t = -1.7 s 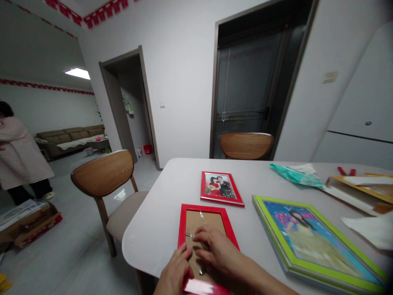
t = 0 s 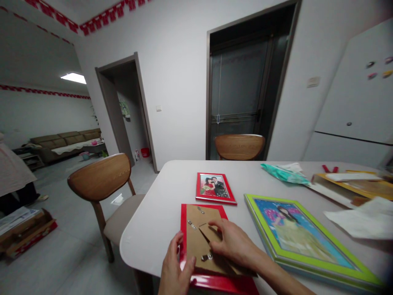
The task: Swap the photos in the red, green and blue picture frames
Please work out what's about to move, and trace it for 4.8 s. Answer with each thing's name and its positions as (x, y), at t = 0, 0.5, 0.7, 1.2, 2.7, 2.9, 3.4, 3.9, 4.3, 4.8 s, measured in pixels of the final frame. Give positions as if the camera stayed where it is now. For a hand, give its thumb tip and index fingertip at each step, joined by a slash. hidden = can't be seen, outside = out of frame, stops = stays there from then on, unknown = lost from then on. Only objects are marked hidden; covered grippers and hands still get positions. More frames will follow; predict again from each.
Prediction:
large red picture frame: (211, 245) (211, 244) (210, 241) (216, 229) (214, 242) stops
large brown backing board: (210, 239) (159, 235) (159, 237) stops
cream printed insert sheet: hidden (211, 243) (209, 241) (212, 231) (180, 218) (181, 227) (221, 237) (215, 237) (214, 242) (214, 243)
left hand: (192, 257)/(184, 235) (148, 236)/(148, 229) (144, 236)/(142, 227) (231, 263)/(223, 232) (173, 247)/(176, 226) (179, 238)/(177, 229) (206, 281)/(204, 253) (200, 285)/(207, 275) (201, 287)/(206, 272) (204, 294)/(207, 259)
right hand: (215, 244)/(207, 225) (227, 234)/(225, 220) (231, 234)/(226, 217) (225, 216)/(222, 204) (191, 214)/(186, 209) (202, 220)/(198, 216) (227, 219)/(214, 207) (221, 217)/(216, 213) (223, 224)/(222, 219) (215, 240)/(211, 235)

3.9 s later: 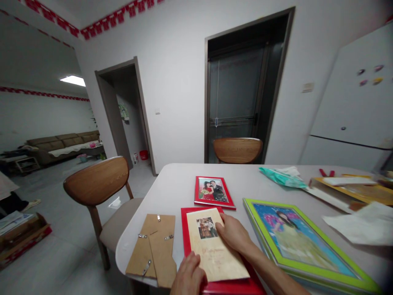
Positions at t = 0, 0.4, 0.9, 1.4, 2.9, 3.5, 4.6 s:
large brown backing board: (154, 246) (154, 246) (154, 246) (154, 246) (152, 250) (207, 252) (203, 243)
left hand: outside/(206, 285) outside/(205, 282) outside/(206, 267) outside/(194, 252) (141, 281)/(142, 263) (198, 287)/(198, 261) outside/(200, 283)
right hand: (219, 223)/(215, 218) (222, 230)/(220, 225) (214, 248)/(210, 242) (228, 241)/(224, 226) (157, 284)/(159, 254) (233, 280)/(220, 260) (229, 248)/(222, 244)

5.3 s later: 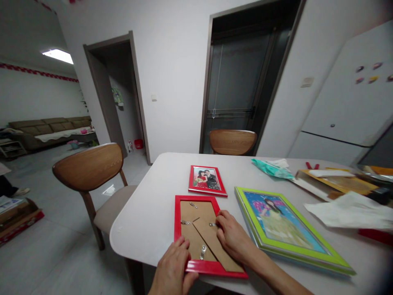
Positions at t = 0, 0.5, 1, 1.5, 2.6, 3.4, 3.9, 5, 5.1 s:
large red picture frame: (203, 232) (203, 232) (203, 232) (203, 232) (203, 232) (200, 225) (240, 215) (286, 220) (286, 220)
right hand: (221, 228)/(216, 227) (193, 226)/(191, 222) unknown

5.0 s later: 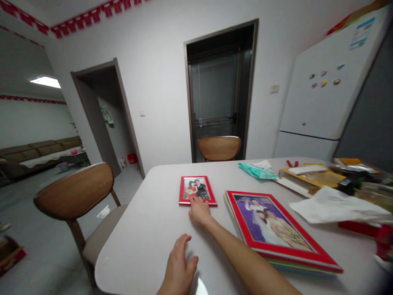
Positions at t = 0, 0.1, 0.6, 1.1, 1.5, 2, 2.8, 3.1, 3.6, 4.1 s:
small red picture frame: (196, 190) (193, 194) (182, 240) (165, 247) (160, 243) (166, 251) (162, 256) stops
small brown backing board: hidden hidden hidden hidden (167, 236) (178, 245) (182, 248) stops
wedding couple photo: (196, 189) (193, 193) (184, 237) (171, 239) hidden hidden hidden hidden hidden hidden
left hand: (190, 256)/(190, 235) (185, 258)/(185, 236) outside/(203, 264) (177, 275)/(177, 246) (154, 264)/(140, 244) (162, 285)/(155, 258) outside/(170, 280) outside/(170, 283) stops
right hand: (190, 210)/(187, 200) (190, 214)/(185, 205) (208, 236)/(202, 225) (205, 227)/(201, 214) (177, 251)/(173, 234) (185, 271)/(179, 254) (164, 239)/(165, 241) (168, 227)/(169, 229) (177, 221)/(174, 219) (201, 239)/(196, 240)

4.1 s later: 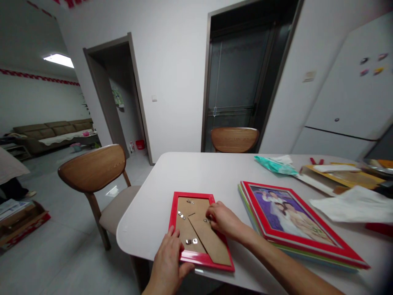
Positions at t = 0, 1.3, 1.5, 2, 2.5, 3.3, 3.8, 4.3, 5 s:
small red picture frame: (197, 228) (197, 228) (197, 228) (197, 228) (197, 228) (210, 224) (207, 223) (203, 227) (203, 227)
small brown backing board: (197, 227) (160, 223) (156, 227) (181, 221) (152, 221) (150, 224) stops
white paper insert: hidden (145, 201) (141, 208) (155, 213) (204, 227) (214, 223) hidden (146, 221) hidden
wedding couple photo: hidden (207, 226) (207, 226) (207, 226) hidden hidden (185, 207) (174, 229) (196, 215)
left hand: (188, 264)/(187, 254) (144, 222)/(141, 214) (140, 227)/(138, 219) (164, 228)/(164, 222) (138, 225)/(140, 222) (208, 251)/(202, 227) (187, 230)/(183, 207) (167, 237)/(164, 231) (186, 242)/(185, 233)
right hand: (215, 221)/(209, 221) (215, 218)/(215, 205) (218, 219)/(218, 205) (190, 220)/(181, 217) (221, 223)/(215, 213) (226, 216)/(223, 202) (219, 209)/(220, 195) (217, 221)/(213, 212) (211, 206)/(191, 216)

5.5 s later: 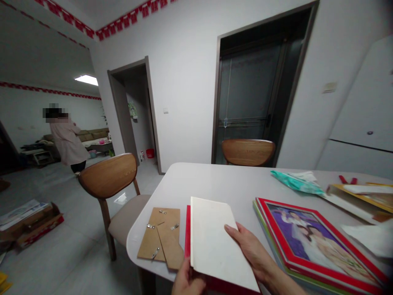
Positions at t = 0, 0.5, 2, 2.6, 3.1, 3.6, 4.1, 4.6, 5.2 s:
small red picture frame: (215, 247) (215, 247) (215, 247) (215, 247) (215, 247) (214, 243) (210, 252) (206, 243) (206, 243)
small brown backing board: (161, 235) (161, 235) (161, 233) (198, 242) (212, 241) (213, 241) (210, 251) (206, 243) (206, 243)
white paper insert: (217, 242) (218, 240) (215, 233) (215, 233) hidden hidden hidden hidden hidden
right hand: (223, 225)/(218, 220) (223, 227)/(221, 216) (168, 261)/(171, 245) (221, 257)/(213, 243) (232, 263)/(225, 249) (234, 247)/(234, 232) (235, 253)/(234, 235) (216, 268)/(211, 255) (217, 282)/(208, 280)

